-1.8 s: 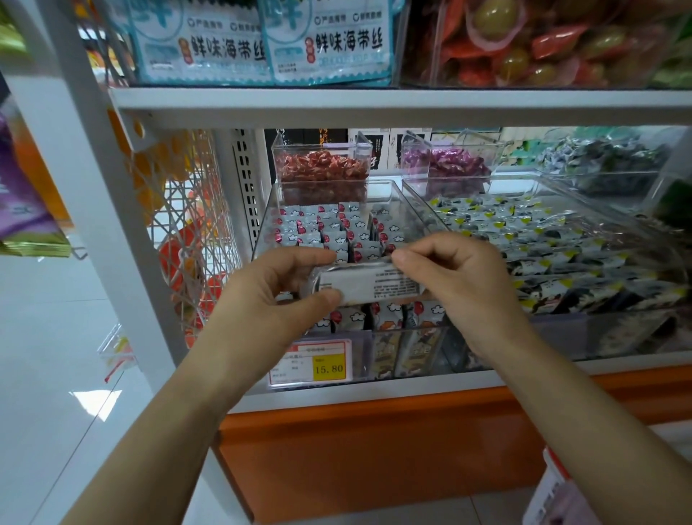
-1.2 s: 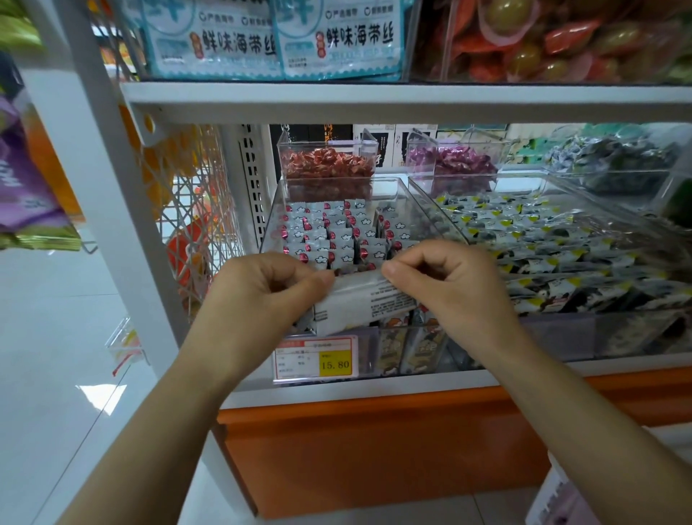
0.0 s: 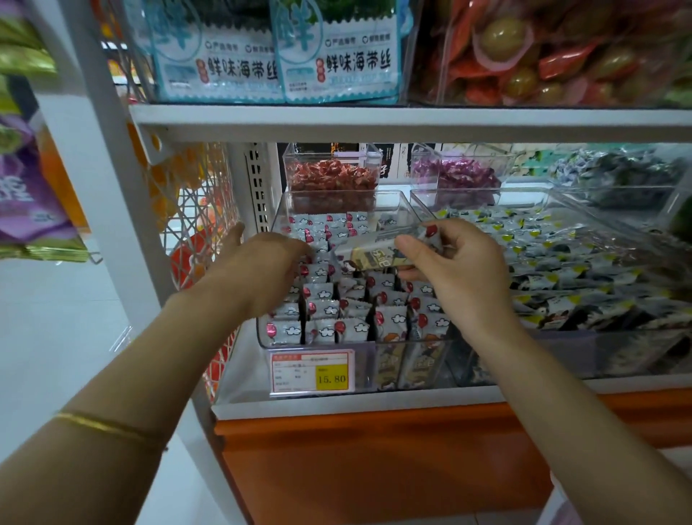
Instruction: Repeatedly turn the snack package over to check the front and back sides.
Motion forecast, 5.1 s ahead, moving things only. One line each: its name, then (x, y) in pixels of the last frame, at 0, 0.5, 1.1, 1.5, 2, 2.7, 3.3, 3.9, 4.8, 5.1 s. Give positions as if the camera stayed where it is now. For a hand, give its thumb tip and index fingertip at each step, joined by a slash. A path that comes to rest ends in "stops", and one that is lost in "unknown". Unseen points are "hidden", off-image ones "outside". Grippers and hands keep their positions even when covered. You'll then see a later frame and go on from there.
white and yellow cartoon snack packet: (384, 249) (382, 247) (312, 228) (295, 242) hidden hidden hidden hidden hidden hidden
white and yellow cartoon snack packet: hidden hidden hidden hidden hidden (286, 233) (362, 249) (359, 255) (371, 280) (366, 291)
left hand: (288, 260)/(313, 240) (301, 266)/(311, 239) (289, 270)/(299, 244) (270, 264)/(265, 230) (272, 263)/(267, 229) (268, 253)/(269, 228) (303, 246)/(297, 217) (298, 256)/(311, 271) (344, 293)/(347, 251) (339, 275)/(334, 280)
right hand: (402, 238)/(410, 244) (400, 232)/(406, 238) (292, 224)/(310, 223) (273, 246)/(296, 226) (285, 256)/(290, 263) (286, 226)/(285, 226) (410, 226)/(407, 228) (416, 264)/(417, 237) (402, 257)/(404, 275) (391, 260)/(387, 273)

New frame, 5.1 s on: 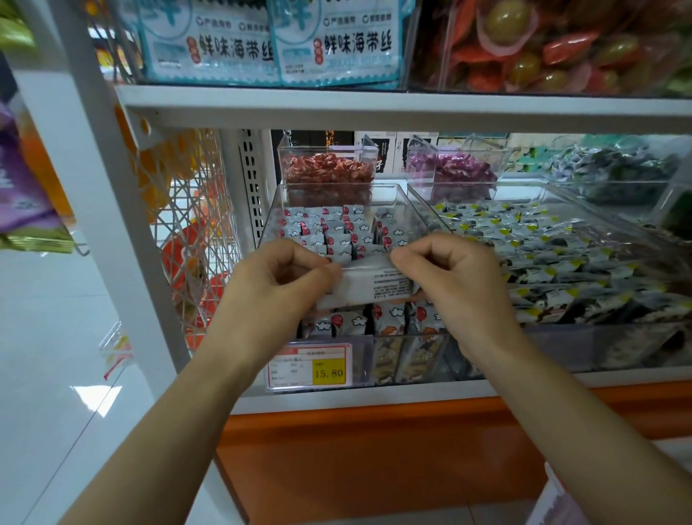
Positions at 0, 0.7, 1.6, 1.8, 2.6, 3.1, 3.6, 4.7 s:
white and yellow cartoon snack packet: (364, 283) (353, 258) (398, 215) (337, 203) (287, 222) hidden hidden hidden
white and yellow cartoon snack packet: hidden hidden hidden hidden hidden hidden (340, 198) (382, 251)
left hand: (336, 266)/(331, 271) (319, 263)/(327, 254) (357, 256)/(311, 242) (358, 264)/(310, 249) (298, 257)/(259, 211) (298, 261)/(258, 212) (286, 242)/(265, 198) (327, 255)/(336, 250)
right hand: (390, 251)/(386, 264) (386, 266)/(381, 227) (411, 204)/(414, 207) (347, 188)/(352, 190) (289, 226)/(286, 236) (283, 218)/(285, 220) (378, 169)/(377, 171) (447, 241)/(435, 247)

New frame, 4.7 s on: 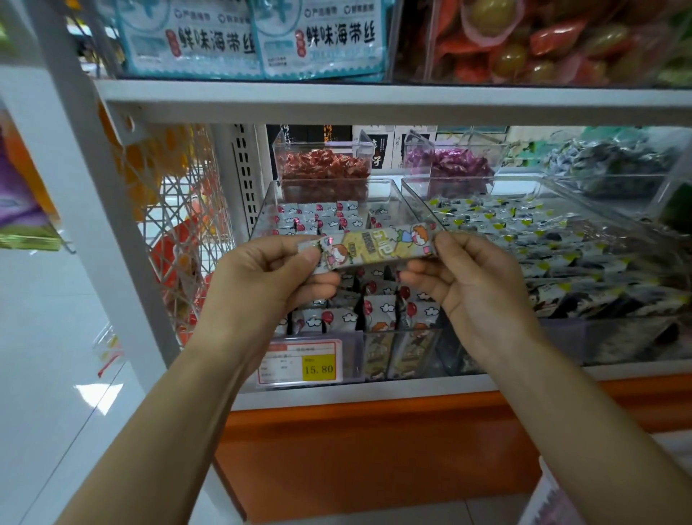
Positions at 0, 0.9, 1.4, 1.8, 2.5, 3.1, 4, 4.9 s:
white and yellow cartoon snack packet: (371, 247) (376, 253) (376, 269) (379, 277) (370, 280) (359, 270) (291, 205) hidden
left hand: (315, 251)/(324, 247) (323, 257)/(334, 241) (337, 268)/(346, 232) (327, 257)/(353, 264) (346, 272)/(343, 236) (324, 250)/(338, 245) (290, 257)/(255, 212) (294, 256)/(261, 208)
right hand: (436, 237)/(423, 243) (417, 237)/(405, 244) (401, 251)/(394, 255) (403, 248)/(411, 276) (389, 257)/(385, 271) (395, 255)/(376, 264) (280, 200)/(291, 185) (281, 192)/(286, 197)

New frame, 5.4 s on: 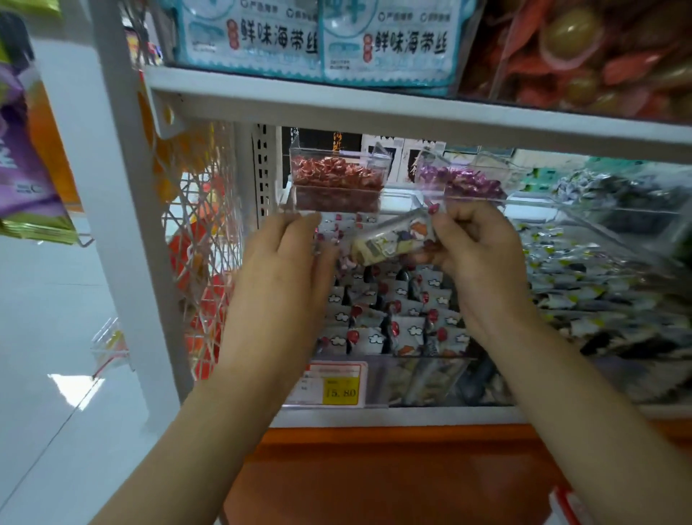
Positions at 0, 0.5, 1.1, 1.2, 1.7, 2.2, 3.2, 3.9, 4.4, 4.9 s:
white and yellow cartoon snack packet: (387, 239) (413, 256) (412, 259) (417, 262) (412, 274) (416, 296) (406, 293) (437, 241) (439, 236) (437, 231)
left hand: (333, 243)/(319, 207) (352, 248)/(366, 279) (359, 266)/(375, 269) (357, 270)/(372, 251) (373, 267)/(380, 237) (394, 278)/(381, 285) (379, 284)/(381, 240) (351, 236)/(337, 206) (355, 234)/(330, 240) (355, 233)/(329, 247)
right hand: (433, 216)/(433, 222) (472, 246)/(463, 244) (469, 255)/(468, 252) (476, 239)/(474, 254) (447, 262)/(442, 252) (442, 262)/(440, 276) (449, 280)/(443, 288) (465, 233)/(470, 225) (473, 222)/(473, 236) (469, 214)/(468, 227)

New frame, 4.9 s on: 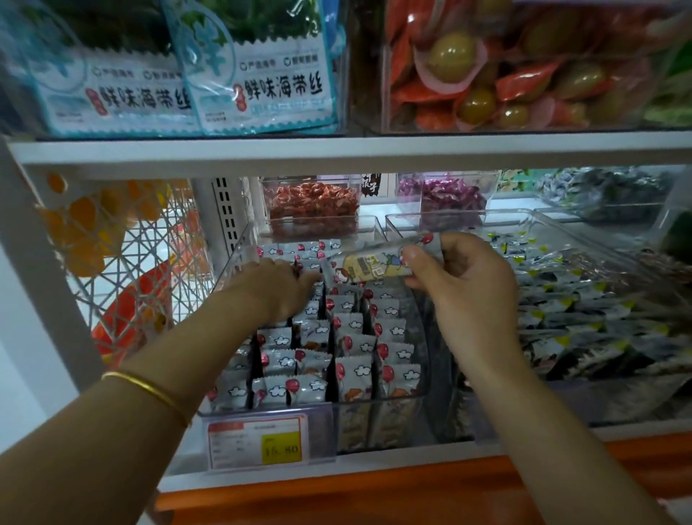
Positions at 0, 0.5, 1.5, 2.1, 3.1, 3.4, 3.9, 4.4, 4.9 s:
white and yellow cartoon snack packet: (378, 263) (272, 241) (265, 249) hidden hidden hidden hidden hidden hidden
white and yellow cartoon snack packet: hidden hidden hidden hidden (335, 304) (329, 300) (355, 295) (343, 319) (342, 347)
left hand: (312, 266)/(292, 280) (311, 285)/(288, 284) (256, 294)/(222, 249) (257, 296)/(226, 248) (273, 297)/(291, 313) (258, 295)/(274, 307) (295, 322)/(308, 296) (305, 339)/(306, 291) (318, 328)/(321, 334)
right hand: (406, 243)/(410, 254) (270, 221)/(279, 223) (257, 233)/(266, 236) (266, 237)/(271, 233) (399, 289)/(387, 292) (385, 316)/(377, 286) (414, 294)/(411, 280) (375, 304)/(363, 298) (367, 309)/(361, 326)

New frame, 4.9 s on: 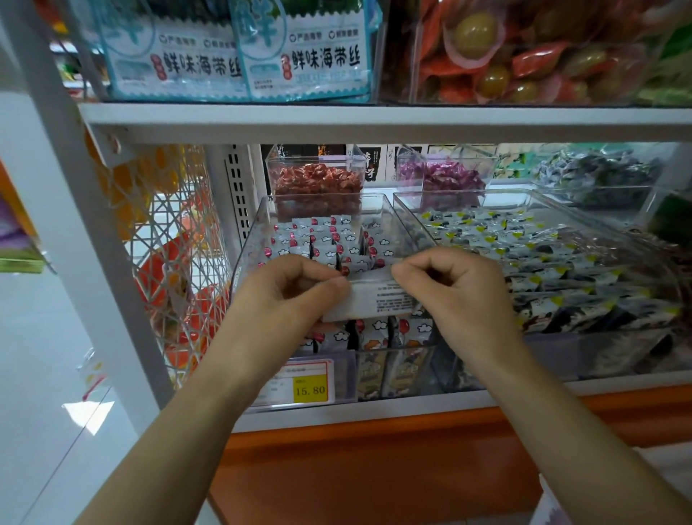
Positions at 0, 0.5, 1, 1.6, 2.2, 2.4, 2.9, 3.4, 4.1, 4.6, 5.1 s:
white and yellow cartoon snack packet: (368, 297) (354, 306) (367, 318) (354, 261) (384, 219) (383, 219) (297, 200) hidden hidden hidden hidden
white and yellow cartoon snack packet: hidden hidden hidden hidden hidden hidden hidden hidden hidden (306, 310) (365, 259)
left hand: (347, 280)/(350, 285) (321, 277)/(330, 297) (329, 283)/(343, 299) (314, 250)/(334, 258) (325, 219)/(306, 220) (319, 224)/(296, 218) (324, 238)/(301, 232) (292, 262)/(282, 222) (292, 277)/(290, 246) (281, 273)/(283, 239) (318, 261)/(334, 246)
right hand: (389, 265)/(385, 277) (378, 274)/(372, 288) (407, 295)/(387, 300) (371, 270)/(369, 227) (395, 211)/(397, 217) (395, 211)/(396, 220) (298, 188)/(310, 177) (298, 202)/(289, 202) (311, 299)/(302, 291) (315, 269)/(310, 273) (415, 234)/(408, 227)

